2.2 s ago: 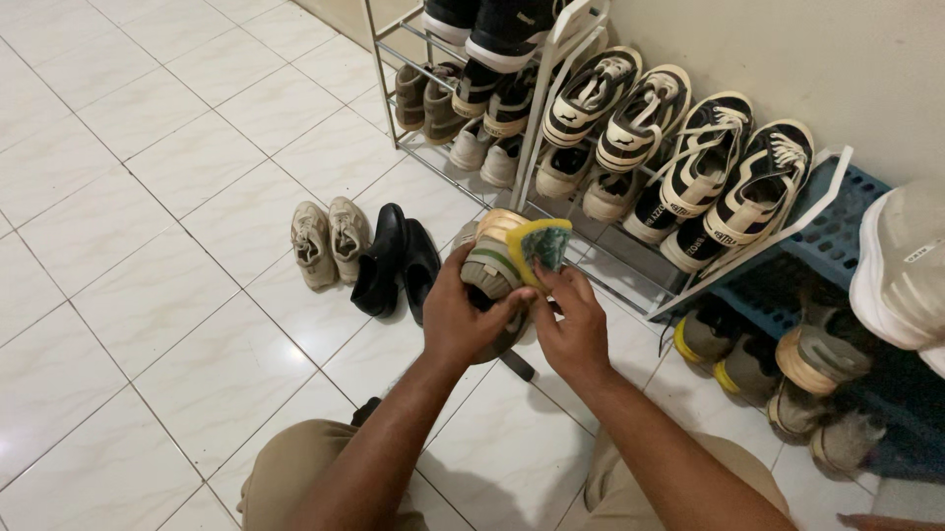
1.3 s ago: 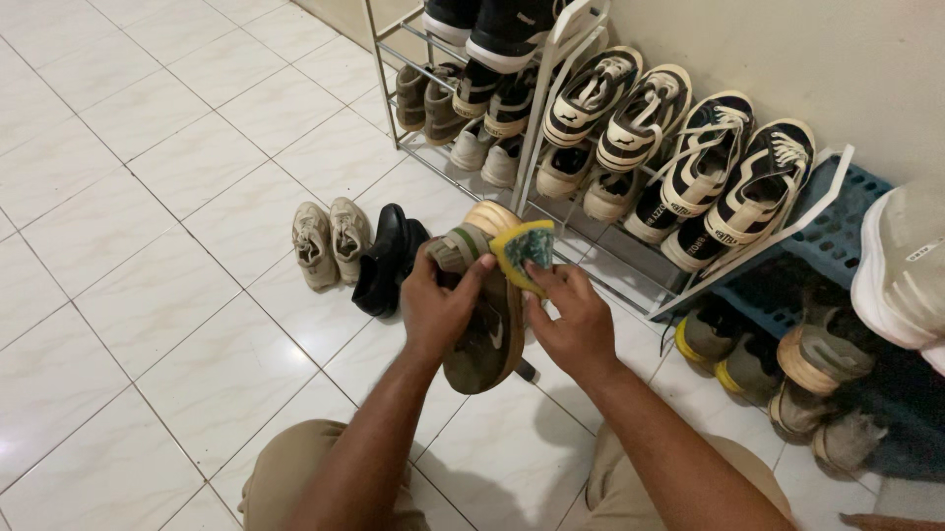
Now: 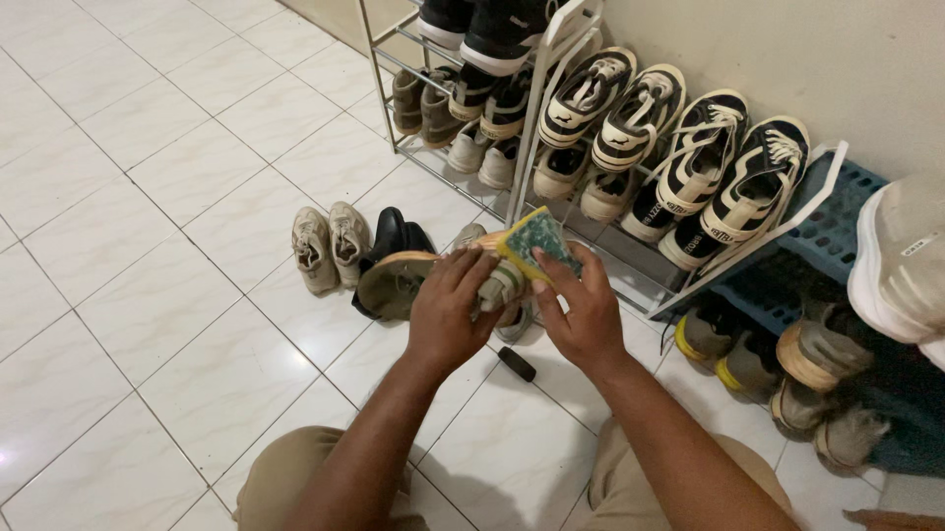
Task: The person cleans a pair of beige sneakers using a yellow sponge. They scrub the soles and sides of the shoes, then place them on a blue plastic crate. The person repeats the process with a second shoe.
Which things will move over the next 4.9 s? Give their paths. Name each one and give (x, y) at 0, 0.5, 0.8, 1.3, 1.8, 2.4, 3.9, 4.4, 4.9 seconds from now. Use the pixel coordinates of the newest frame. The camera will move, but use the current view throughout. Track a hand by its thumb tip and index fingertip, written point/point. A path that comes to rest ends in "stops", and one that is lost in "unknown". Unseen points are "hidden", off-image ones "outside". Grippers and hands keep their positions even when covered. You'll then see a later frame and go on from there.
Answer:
olive green sneaker with tan sole: (443, 280) (436, 272) (474, 288) (501, 300) (524, 312) (480, 284) (436, 276) (457, 286) (476, 308)
yellow and green sponge: (537, 245) (539, 256) (529, 268) (540, 252) (543, 248) (536, 267) (542, 261) (538, 261) (530, 265)
left hand: (502, 304)/(491, 254) (507, 325)/(529, 300) (535, 361)/(561, 342) (545, 381)/(572, 366) (558, 405)/(586, 390) (535, 359)/(559, 345) (501, 311)/(507, 269) (499, 303)/(486, 258) (490, 285)/(463, 253)
right hand: (538, 287)/(537, 252) (553, 283)/(540, 262) (549, 290)/(538, 269) (559, 271)/(554, 258) (549, 278)/(546, 255) (553, 292)/(541, 273) (543, 295)/(543, 264) (534, 299)/(539, 262) (525, 306)/(530, 268)

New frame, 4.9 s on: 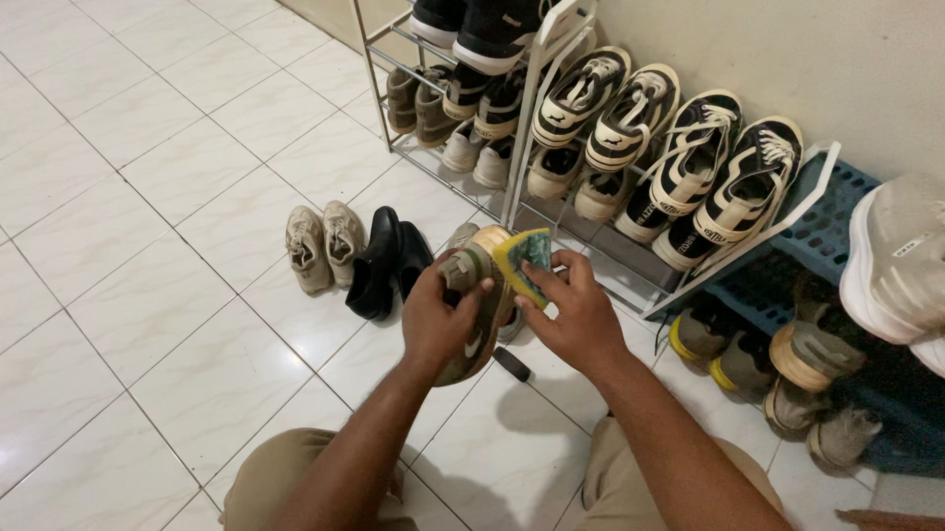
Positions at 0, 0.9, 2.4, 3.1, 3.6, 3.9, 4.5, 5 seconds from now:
olive green sneaker with tan sole: (471, 307) (478, 313) (440, 274) (494, 293) (520, 304) (508, 299) (489, 286) (473, 275)
yellow and green sponge: (524, 264) (513, 275) (546, 265) (539, 269) (554, 250) (549, 253) (543, 257) (542, 260)
left hand: (484, 284)/(458, 252) (461, 263)/(449, 254) (509, 336)/(533, 314) (544, 381)/(565, 366) (552, 398)/(576, 390) (547, 390)/(572, 378) (538, 372)/(558, 359) (524, 352)/(548, 339)
right hand: (519, 304)/(524, 267) (503, 316)/(516, 276) (542, 289)/(538, 261) (541, 288)/(536, 262) (549, 274)/(552, 246) (547, 282)/(543, 258) (545, 290)/(534, 269) (545, 293)/(534, 273)

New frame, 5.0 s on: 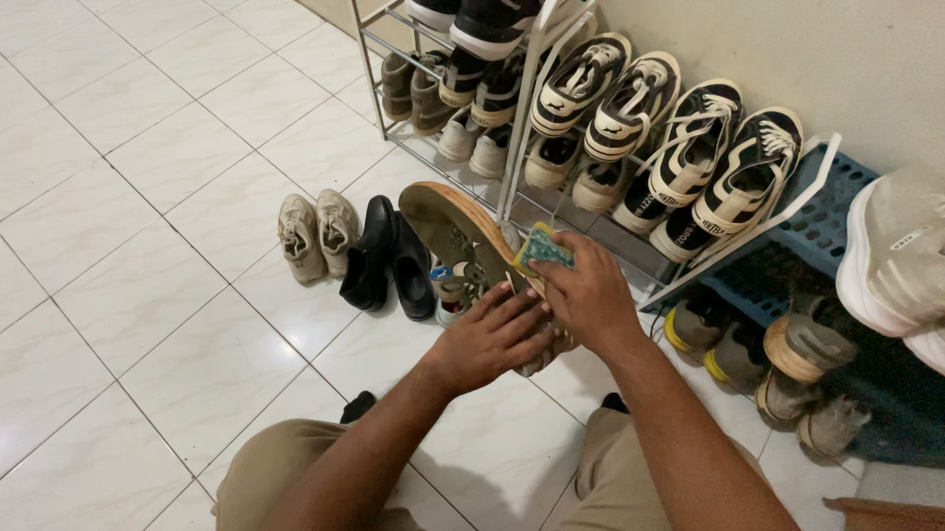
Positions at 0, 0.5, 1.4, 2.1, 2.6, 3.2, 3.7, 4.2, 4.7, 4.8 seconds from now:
olive green sneaker with tan sole: (474, 265) (457, 261) (437, 260) (442, 273) (467, 278) (481, 293) (471, 289) (453, 273) (473, 278) (479, 281)
yellow and green sponge: (543, 251) (544, 251) (546, 245) (544, 248) (535, 260) (530, 246) (536, 248) (534, 265) stops
left hand: (523, 343)/(548, 330) (505, 324)/(533, 306) (486, 302)/(510, 270) (495, 296)/(493, 254) (495, 286)/(476, 244) (500, 286)/(478, 244) (508, 306)/(496, 258) (505, 326)/(531, 297) (515, 345)/(547, 328) (520, 352)/(552, 337)
right hand: (545, 284)/(535, 264) (546, 283)/(536, 265) (548, 281)/(540, 259) (538, 284)/(536, 258) (522, 294)/(530, 255) (527, 288)/(519, 242) (533, 279)/(529, 245) (542, 282)/(535, 263) (536, 288)/(530, 266) (534, 288)/(530, 267)

